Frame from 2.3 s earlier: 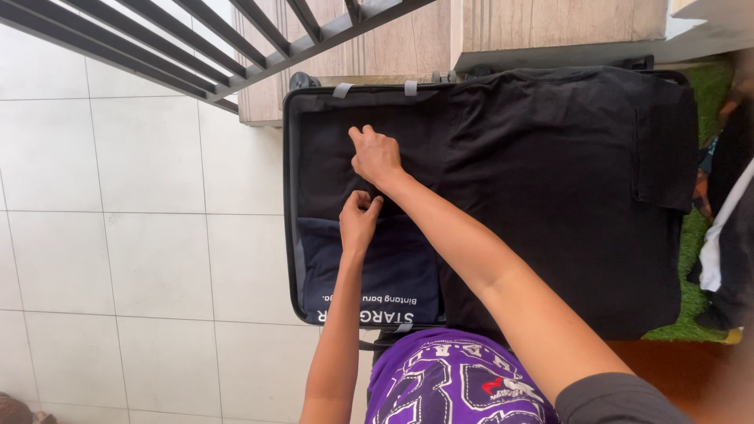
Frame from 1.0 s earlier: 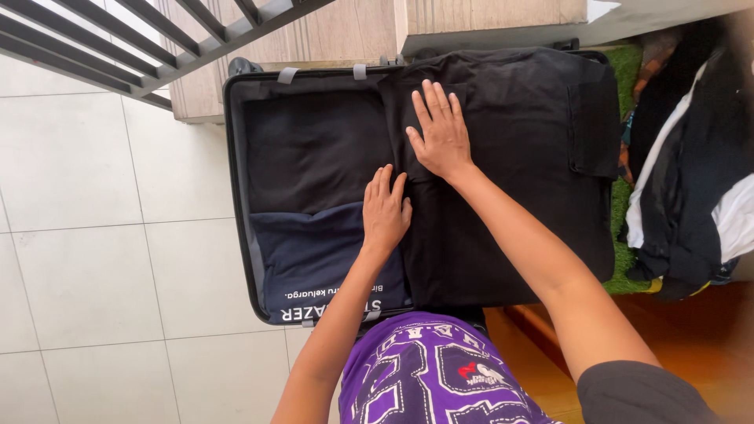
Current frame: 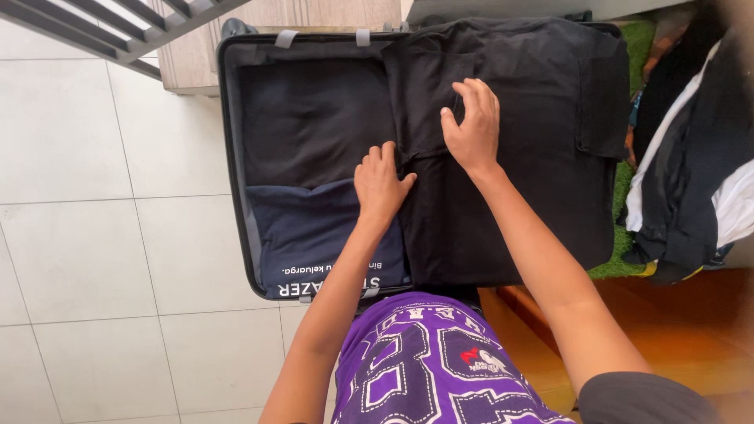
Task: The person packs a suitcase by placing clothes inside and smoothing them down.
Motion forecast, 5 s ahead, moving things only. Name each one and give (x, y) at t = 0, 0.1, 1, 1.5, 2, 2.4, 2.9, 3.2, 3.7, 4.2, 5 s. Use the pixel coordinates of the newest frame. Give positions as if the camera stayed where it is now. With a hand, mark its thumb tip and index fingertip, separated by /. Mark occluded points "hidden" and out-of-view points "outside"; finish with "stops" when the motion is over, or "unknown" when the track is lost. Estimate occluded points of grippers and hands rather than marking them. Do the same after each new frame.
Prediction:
black t-shirt: (507, 157) (508, 158) (514, 141) (514, 143) (518, 169) (515, 191) (505, 217) (502, 216) (508, 229) (511, 223) (510, 220)
left hand: (411, 174)/(391, 149) (402, 162)/(390, 149) (417, 152)/(410, 150) (473, 154)/(469, 149) (433, 259)/(415, 232) (425, 297)/(411, 290) (440, 310)/(428, 294) (413, 314)/(402, 308) (449, 346)/(448, 341) (442, 329)/(425, 312) (425, 284)/(408, 267)
right hand: (446, 111)/(456, 87) (440, 104)/(448, 80) (407, 65)/(407, 51) (483, 42)/(489, 23) (475, 159)/(488, 146) (460, 208)/(442, 204) (422, 252)/(415, 252) (410, 258)/(412, 261) (425, 284)/(429, 275) (450, 282)/(439, 280) (462, 285)/(465, 282)

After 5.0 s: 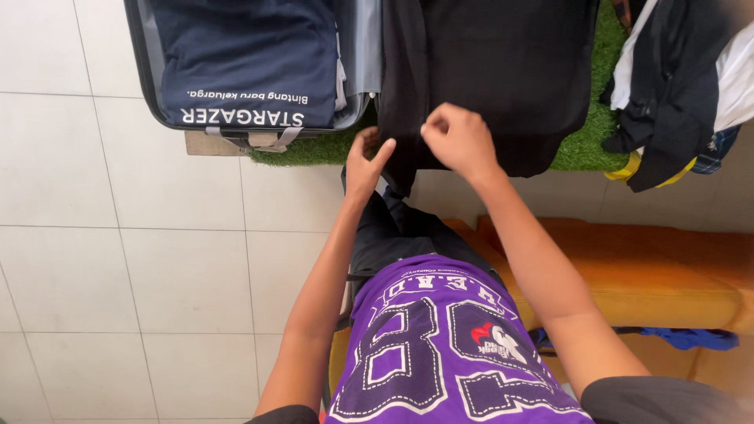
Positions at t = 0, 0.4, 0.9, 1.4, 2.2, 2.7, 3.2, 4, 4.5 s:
black t-shirt: (489, 49) (486, 45) (492, 50) (472, 68) (472, 61) (490, 37) outside outside outside
left hand: (392, 142)/(377, 128) (396, 167)/(384, 173) (408, 161)/(400, 142) (395, 214)/(397, 196) (378, 237)/(392, 208) (380, 181)/(369, 157) (431, 100)/(427, 88) outside outside
right hand: (429, 129)/(433, 130) (409, 118)/(399, 114) (434, 147)/(428, 152) (410, 109)/(418, 73) (383, 241)/(374, 204) (442, 105)/(437, 106) outside (413, 54)/(422, 54) (411, 51)/(415, 42)

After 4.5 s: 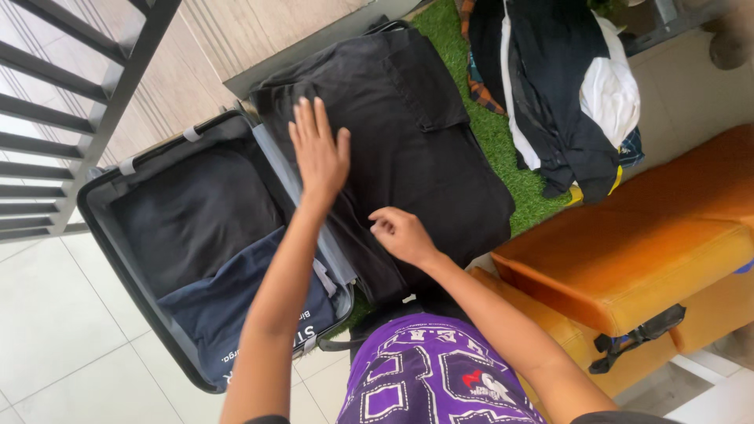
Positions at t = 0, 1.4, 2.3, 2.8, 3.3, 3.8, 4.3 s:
black t-shirt: (386, 163) (373, 170) (362, 186) (357, 183) (378, 176) (402, 228) (400, 233)
left hand: (346, 130)/(318, 98) (496, 190)/(471, 178) (442, 221)/(441, 213) (424, 225)/(415, 211) (445, 218)/(440, 206) (484, 265)/(478, 268) (471, 276)/(471, 273)
right hand: (375, 229)/(374, 221) (420, 70)/(425, 71) (353, 88)/(364, 85) (374, 125)/(366, 118) (496, 243)/(487, 226) (484, 313)/(489, 299) (496, 337)/(498, 333)

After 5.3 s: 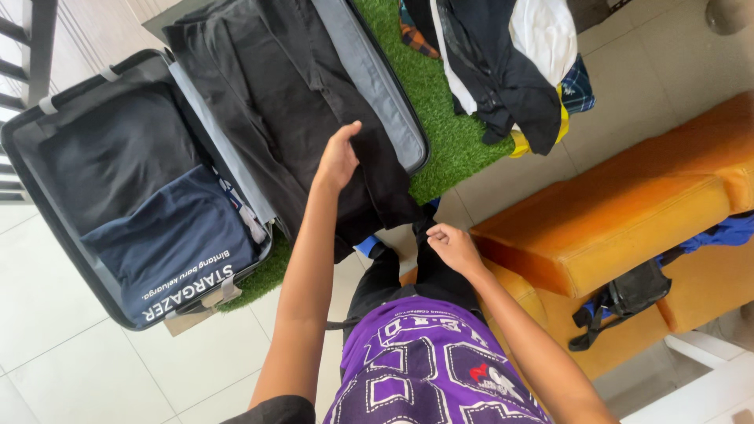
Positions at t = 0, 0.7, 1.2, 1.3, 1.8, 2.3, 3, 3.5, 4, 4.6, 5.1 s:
black t-shirt: (302, 122) (304, 125) (305, 82) (295, 75) (292, 75) (289, 78) (299, 79) (312, 81) (321, 101) (328, 105) (304, 86)
left hand: (355, 124)/(355, 129) (414, 219)/(410, 219) (360, 133)/(354, 128) (337, 92)/(324, 94) (331, 52)/(327, 69) (330, 57)/(332, 64) (382, 129)/(385, 132) (351, 210)/(353, 211) (352, 230)/(337, 220) (374, 253)/(371, 242) (316, 202)/(329, 198)
right hand: (431, 241)/(431, 235) (431, 226)/(427, 222) (427, 154)/(423, 151) (414, 139)/(411, 130) (391, 123)/(387, 113) (390, 125)/(386, 120) (405, 120)/(401, 120) (430, 151)/(428, 150) (419, 185)/(419, 180) (431, 215)/(435, 215) (417, 152)/(410, 156)

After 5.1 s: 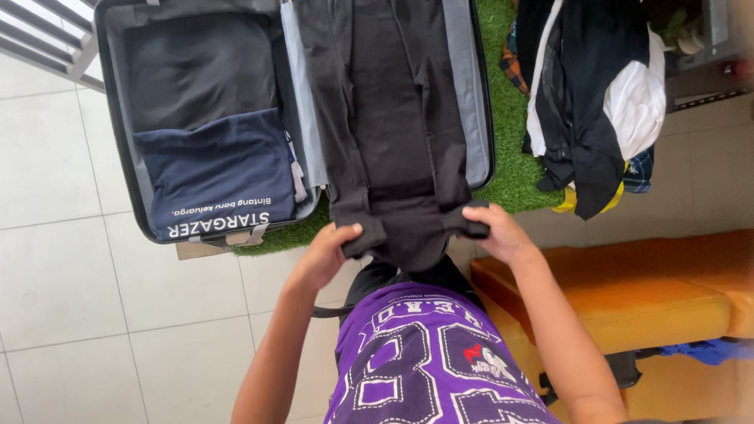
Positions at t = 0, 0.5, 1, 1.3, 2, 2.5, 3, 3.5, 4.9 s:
black t-shirt: (389, 111) (387, 65) (379, 58) (374, 51) (398, 72) (398, 74) (392, 82) (391, 79) (384, 80)
left hand: (357, 226)/(369, 224) (335, 88)/(346, 96) (327, 92)/(293, 69) (305, 67)/(298, 72) (356, 160)/(342, 151) (353, 165)/(351, 164) (346, 174)/(342, 173) (344, 173)/(340, 173) (331, 93)/(325, 88)
right hand: (468, 212)/(459, 211) (449, 55)/(443, 74) (443, 59)/(456, 35) (443, 38)/(443, 28) (471, 166)/(471, 147) (486, 144)/(478, 146) (472, 151)/(463, 152) (489, 143)/(482, 147) (468, 164)/(469, 175)

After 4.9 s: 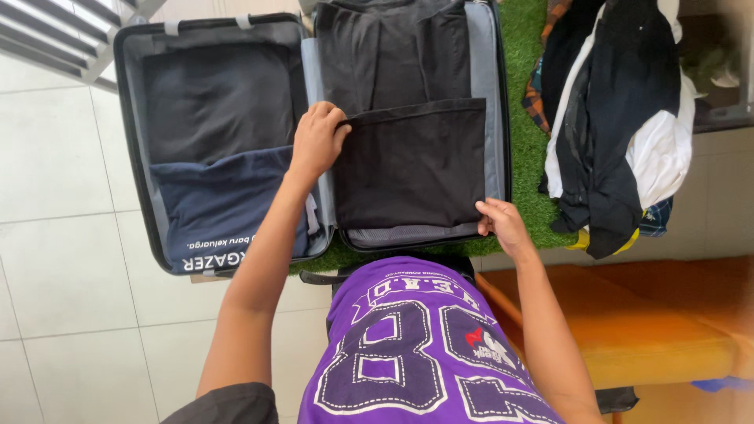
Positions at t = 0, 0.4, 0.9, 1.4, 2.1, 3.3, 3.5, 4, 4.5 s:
left hand: (348, 127)/(342, 122) (342, 113)/(335, 118) (338, 114)/(329, 117) (337, 115)/(316, 90) (358, 144)/(334, 115) (470, 230)/(478, 226) (476, 232)/(486, 217) (391, 201)/(373, 169) (363, 238)/(357, 218)
right hand: (481, 201)/(480, 212) (478, 184)/(479, 195) (474, 103)/(474, 97) (466, 110)/(488, 82) (426, 130)/(450, 91) (477, 131)/(484, 132) (478, 134)/(488, 127) (472, 179)/(492, 149) (484, 238)/(487, 201)

